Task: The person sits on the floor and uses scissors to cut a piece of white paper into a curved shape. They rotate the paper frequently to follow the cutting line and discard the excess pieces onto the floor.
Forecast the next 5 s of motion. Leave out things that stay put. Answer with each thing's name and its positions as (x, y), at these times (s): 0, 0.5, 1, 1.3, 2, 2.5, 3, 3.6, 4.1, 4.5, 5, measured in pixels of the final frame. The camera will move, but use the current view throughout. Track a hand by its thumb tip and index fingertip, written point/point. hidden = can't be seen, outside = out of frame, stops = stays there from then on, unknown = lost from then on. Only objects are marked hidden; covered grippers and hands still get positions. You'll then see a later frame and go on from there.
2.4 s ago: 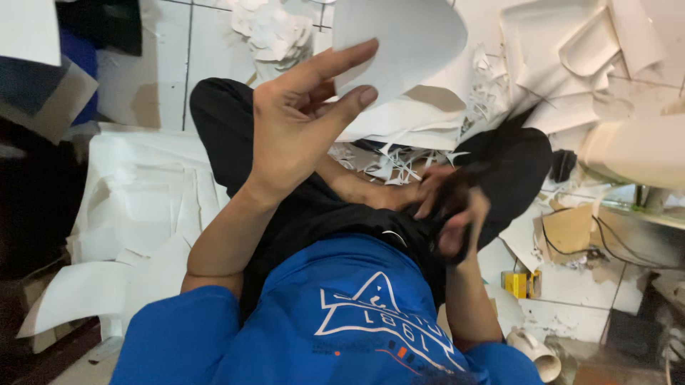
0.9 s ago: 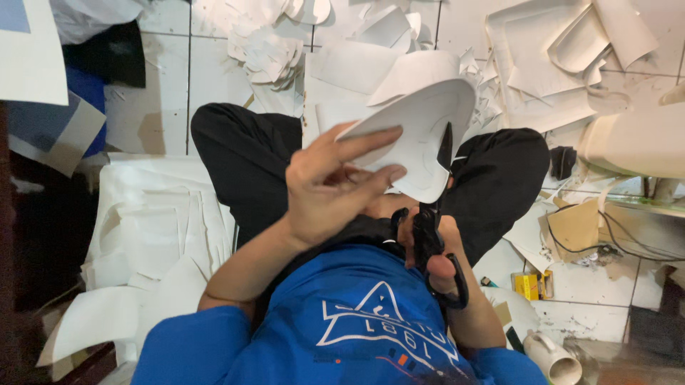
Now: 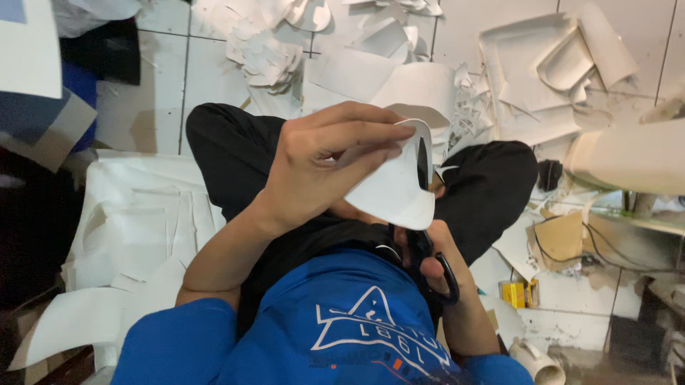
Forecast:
large black scissors: (421, 233) (429, 229) (426, 235) (411, 213) (440, 186) (453, 191) (412, 225) (420, 229) stops
curved white paper cutout: (394, 182) (398, 183) (430, 188) (420, 149) hidden hidden hidden hidden hidden hidden hidden
white paper piece with traced outline: (415, 88) (415, 88) (415, 88) (415, 88) (415, 88) (425, 87) (415, 106) (445, 129) (466, 133) (463, 136) (448, 156)
left hand: (396, 153)/(408, 139) (399, 161)/(395, 138) (400, 166)/(383, 159) (387, 149)/(366, 139) (315, 34)/(321, 34) (437, 117)/(414, 64) (412, 120)/(425, 87) (401, 157)/(439, 123) (411, 171)/(461, 136) (408, 169)/(468, 132) (408, 197)/(467, 114)
right hand: (441, 274)/(409, 264) (440, 266)/(396, 215) (427, 263)/(394, 241) (406, 244)/(392, 242) (431, 208)/(427, 221) (440, 211)/(436, 206) (422, 262)/(391, 236) (433, 267)/(397, 229) (429, 279)/(416, 259) (421, 280)/(414, 268) (430, 272)/(403, 252)

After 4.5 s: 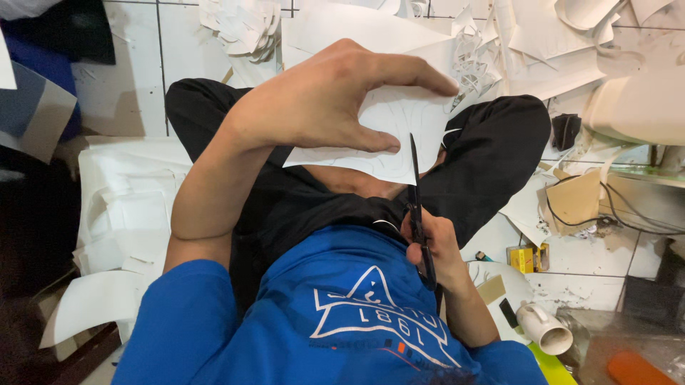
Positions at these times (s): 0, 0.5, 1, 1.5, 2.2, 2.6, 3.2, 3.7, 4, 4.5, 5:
large black scissors: (417, 212) (415, 210) (473, 134) (462, 134) (429, 165) (426, 171) (429, 171) (424, 170) (403, 168) (406, 171) (411, 178)
white paper piece with traced outline: (391, 130) (383, 153) (372, 150) (324, 90) (383, 140) (380, 138) (373, 143) (361, 85) (319, 100) (315, 96) (305, 81)
left hand: (387, 147)/(453, 99) (392, 176)/(453, 76) (409, 152)/(416, 90) (365, 129)/(300, 63) (397, 161)/(336, 138) (394, 162)/(333, 120) (384, 165)/(316, 69) (298, 89)/(350, 79) (386, 117)/(390, 69) (380, 111)/(376, 88) (373, 112)/(357, 91)
right hand: (414, 261)/(411, 245) (420, 255)/(396, 231) (419, 189)/(424, 163) (445, 203)/(410, 150) (413, 249)/(382, 220) (411, 241)/(390, 231) (433, 246)/(397, 223) (421, 251)/(386, 218) (401, 240)/(381, 211) (403, 242)/(388, 217) (399, 251)/(391, 217)

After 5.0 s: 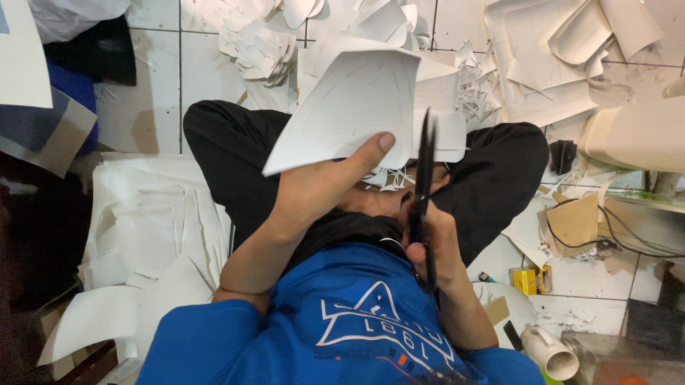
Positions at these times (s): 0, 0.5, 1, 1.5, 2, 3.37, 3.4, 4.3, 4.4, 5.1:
large black scissors: (422, 198) (430, 190) (428, 192) (427, 183) (427, 193) (422, 197) (422, 196) (426, 203) (419, 211) (421, 205)
white paper piece with traced outline: (355, 112) (379, 144) (378, 138) (377, 150) (369, 136) (374, 137) (373, 137) (366, 162) (377, 174) (383, 176)
left hand: (394, 137)/(376, 117) (410, 164)/(390, 148) (410, 151)/(391, 143) (421, 157)/(394, 165) (414, 145)/(376, 124) (383, 159)/(384, 155) (383, 159)/(384, 155) (382, 153)/(387, 162) (393, 162)/(398, 173) (400, 169)/(389, 182)
right hand: (411, 267)/(401, 235) (419, 272)/(398, 215) (417, 258)/(407, 231) (421, 257)/(403, 220) (422, 261)/(408, 235) (425, 269)/(404, 230) (425, 269)/(406, 232) (428, 256)/(392, 224) (431, 262)/(402, 226) (429, 260)/(411, 242)

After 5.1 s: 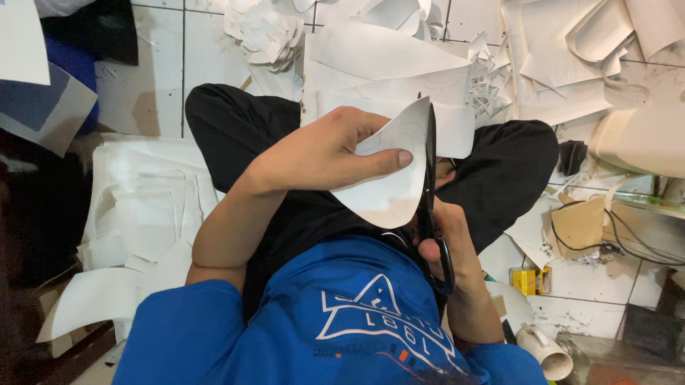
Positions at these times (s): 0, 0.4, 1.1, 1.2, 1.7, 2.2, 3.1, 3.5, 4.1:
large black scissors: (428, 201) (426, 197) (442, 172) (444, 171) (434, 187) (431, 204) (540, 122) (417, 212) (422, 213)
white paper piece with traced outline: (391, 169) (378, 154) (396, 140) (396, 140) (383, 122) (376, 116) (414, 101) (417, 75) (445, 107)
left hand: (409, 163)/(397, 176) (401, 161)/(400, 156) (418, 148)/(410, 134) (417, 151)/(412, 130) (408, 137)/(408, 116) (376, 140)/(378, 136) (389, 138)/(404, 96) (391, 142)/(400, 83) (407, 169)/(427, 112)
right hand: (434, 258)/(415, 238) (428, 265)/(414, 243) (434, 242)/(396, 215) (432, 246)/(394, 197) (429, 265)/(408, 227) (428, 270)/(422, 245) (469, 140)/(478, 135) (418, 254)/(389, 203) (436, 272)/(398, 226)

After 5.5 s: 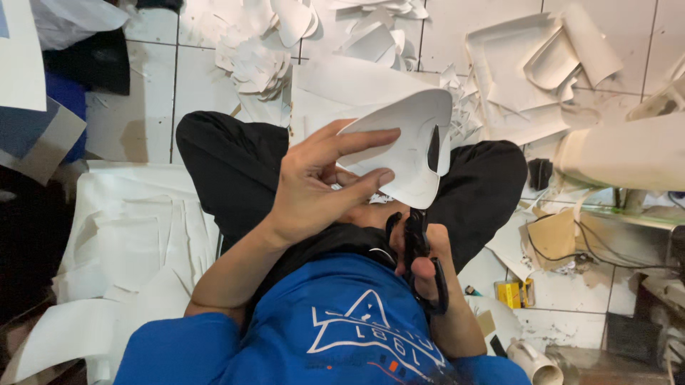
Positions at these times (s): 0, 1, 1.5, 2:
large black scissors: (418, 225) (418, 234) (425, 246) (414, 228)
white paper piece with traced outline: (405, 144) (388, 189) (427, 198) (441, 176)
left hand: (390, 181)/(390, 139) (398, 179)/(395, 156) (399, 179)/(395, 161) (405, 164)/(395, 157)
right hand: (427, 276)/(403, 260) (433, 272)/(396, 216) (425, 220)/(395, 185) (393, 238)/(381, 228)

